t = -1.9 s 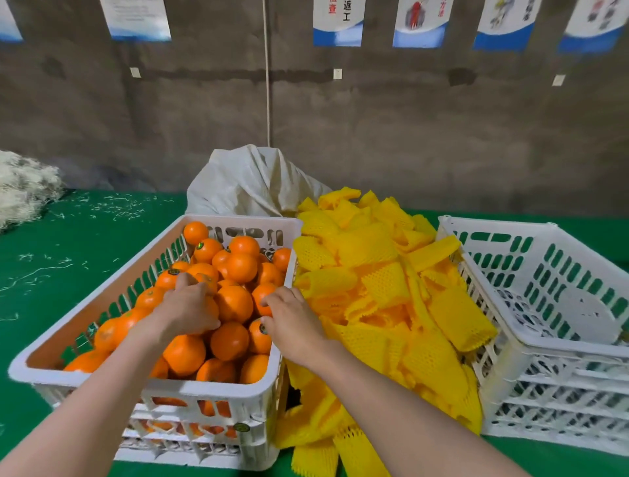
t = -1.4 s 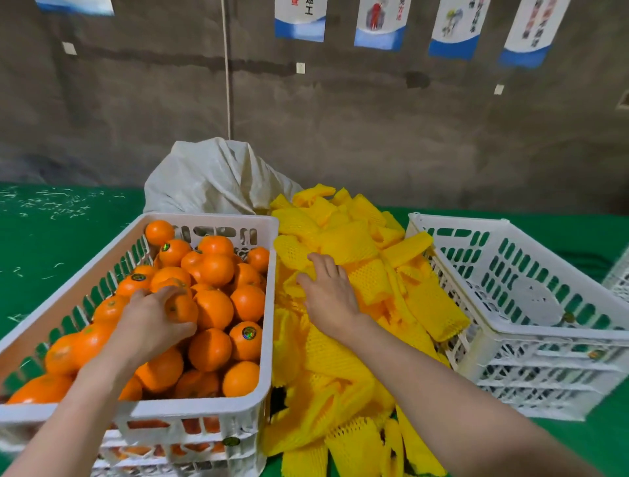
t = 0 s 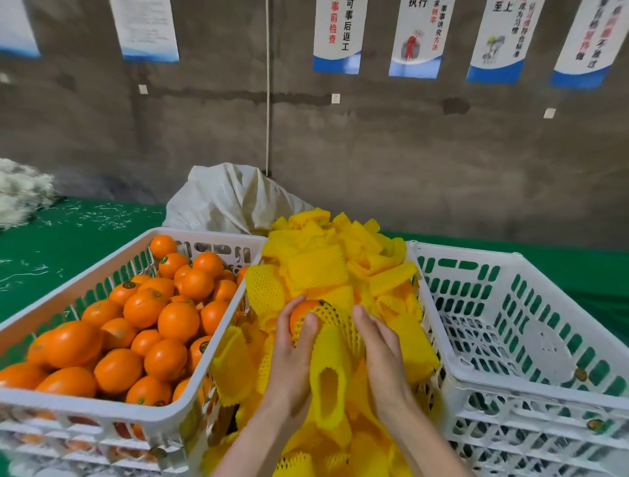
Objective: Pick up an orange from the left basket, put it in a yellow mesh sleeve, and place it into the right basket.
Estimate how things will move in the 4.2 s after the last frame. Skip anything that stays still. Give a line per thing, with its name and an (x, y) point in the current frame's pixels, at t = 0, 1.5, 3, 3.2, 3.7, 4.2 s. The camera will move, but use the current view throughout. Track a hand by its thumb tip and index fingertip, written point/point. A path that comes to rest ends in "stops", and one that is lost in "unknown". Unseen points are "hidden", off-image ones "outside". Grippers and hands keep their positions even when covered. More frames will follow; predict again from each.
orange: (309, 319) (325, 324) (329, 359) (330, 363) (375, 336) (522, 295)
yellow mesh sleeve: (330, 359) (329, 331) (331, 353) (331, 356) (371, 335) (514, 308)
left hand: (312, 308)/(313, 290) (304, 281)/(290, 323) (327, 315)/(354, 320) (330, 317)/(352, 326) (348, 282)/(358, 295) (447, 325)/(453, 324)
right hand: (343, 310)/(339, 331) (335, 285)/(330, 291) (350, 302)/(348, 328) (344, 306)/(350, 329) (341, 353)/(357, 294) (473, 286)/(490, 271)

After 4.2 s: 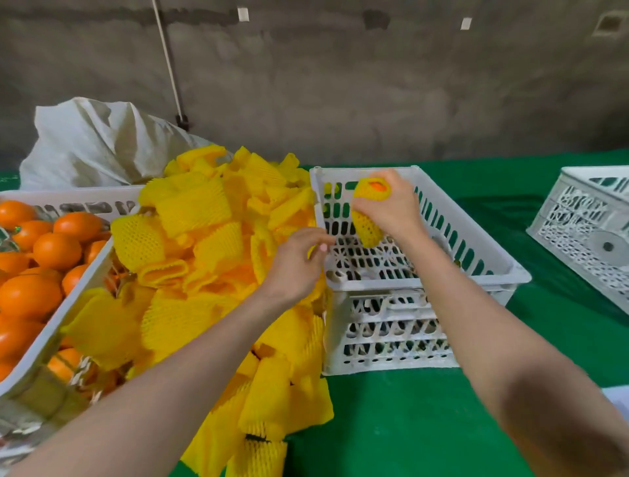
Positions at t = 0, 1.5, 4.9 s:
orange: (372, 197) (376, 268) (376, 268)
yellow mesh sleeve: (370, 211) (376, 267) (376, 267)
orange: (30, 297) (30, 297) (154, 285)
yellow mesh sleeve: (194, 207) (194, 207) (165, 300)
left hand: (323, 242)/(331, 241) (119, 257)/(128, 254) (116, 251)/(145, 252)
right hand: (348, 199)/(364, 181) (241, 201)/(247, 195) (161, 248)/(161, 252)

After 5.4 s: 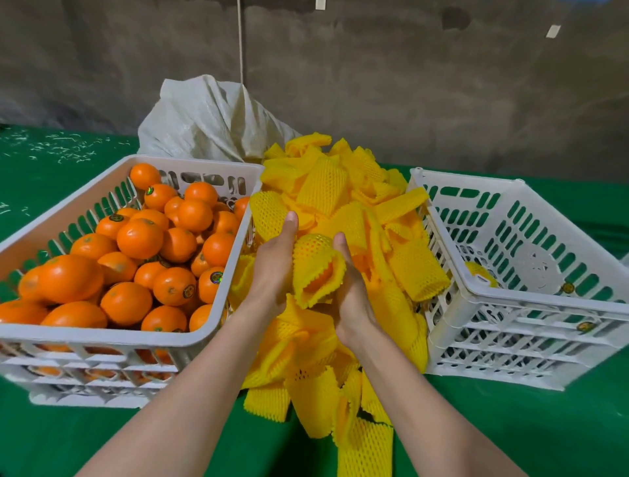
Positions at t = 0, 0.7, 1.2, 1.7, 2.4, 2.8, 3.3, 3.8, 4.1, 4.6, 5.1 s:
orange: (326, 263) (349, 268) (331, 269) (337, 273) (336, 277) (338, 280) (336, 272) (346, 267) (409, 235) (499, 243) (480, 318)
yellow mesh sleeve: (329, 274) (351, 273) (334, 275) (338, 279) (335, 283) (338, 279) (336, 276) (345, 272) (406, 237) (496, 244) (480, 322)

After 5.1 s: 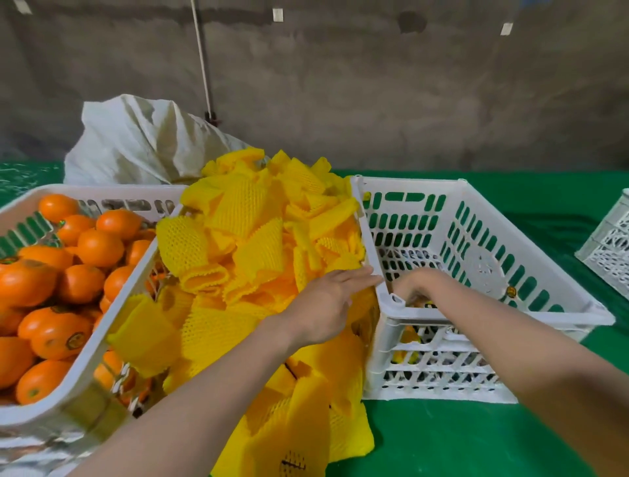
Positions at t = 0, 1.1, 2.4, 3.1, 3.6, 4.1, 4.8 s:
orange: (61, 335) (61, 335) (62, 335) (123, 236) (197, 294) (211, 293) (234, 271)
yellow mesh sleeve: (259, 252) (257, 259) (161, 269) (142, 315) (213, 362) (219, 366) (231, 343)
left hand: (346, 295)/(379, 269) (188, 282)/(198, 271) (83, 353)/(88, 313) (123, 224)/(156, 238) (196, 278)/(212, 286) (202, 272)/(222, 292) (228, 274)/(242, 259)
right hand: (386, 312)/(387, 304) (254, 255)/(284, 246) (188, 251)/(194, 220) (172, 308)/(146, 275) (238, 321)/(238, 323) (221, 308)/(221, 321) (230, 285)/(229, 293)

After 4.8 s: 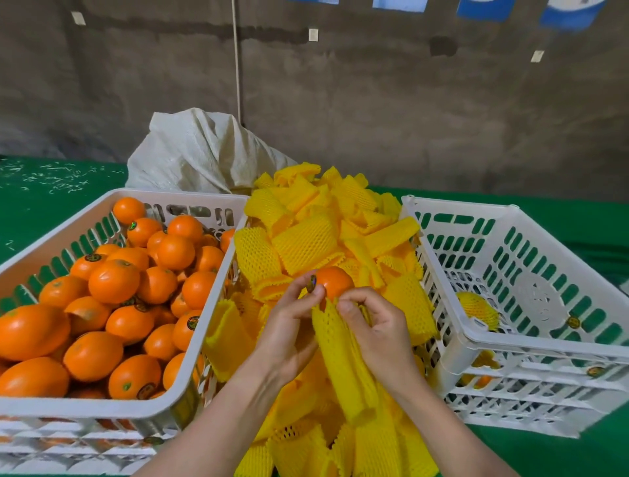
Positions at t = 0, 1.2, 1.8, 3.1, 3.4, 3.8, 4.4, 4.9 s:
orange: (332, 285) (335, 267) (315, 275) (311, 270) (315, 265) (340, 264) (472, 323) (470, 310)
yellow mesh sleeve: (344, 356) (339, 296) (325, 281) (317, 278) (317, 273) (332, 271) (471, 326) (469, 314)
left hand: (326, 288)/(325, 273) (328, 236)/(351, 254) (304, 246)/(311, 239) (293, 223)/(301, 255) (316, 243)/(336, 252) (304, 242)/(334, 260) (280, 233)/(293, 238) (269, 229)/(282, 233)
right hand: (335, 299)/(332, 306) (359, 246)/(359, 260) (330, 248)/(322, 266) (313, 253)/(309, 249) (315, 244)/(318, 239) (318, 273)/(321, 239) (448, 321)/(442, 302) (438, 296)/(436, 284)

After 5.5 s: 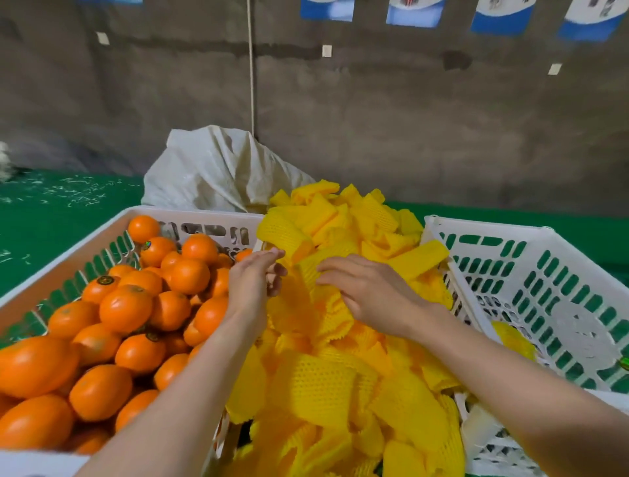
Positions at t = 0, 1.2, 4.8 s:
orange: (212, 317) (212, 317) (316, 299)
yellow mesh sleeve: (329, 258) (287, 265) (319, 311)
left hand: (276, 252)/(285, 253) (231, 225)/(247, 244) (288, 261)/(290, 313)
right hand: (343, 288)/(318, 280) (298, 240)/(302, 242) (331, 281)/(323, 271)

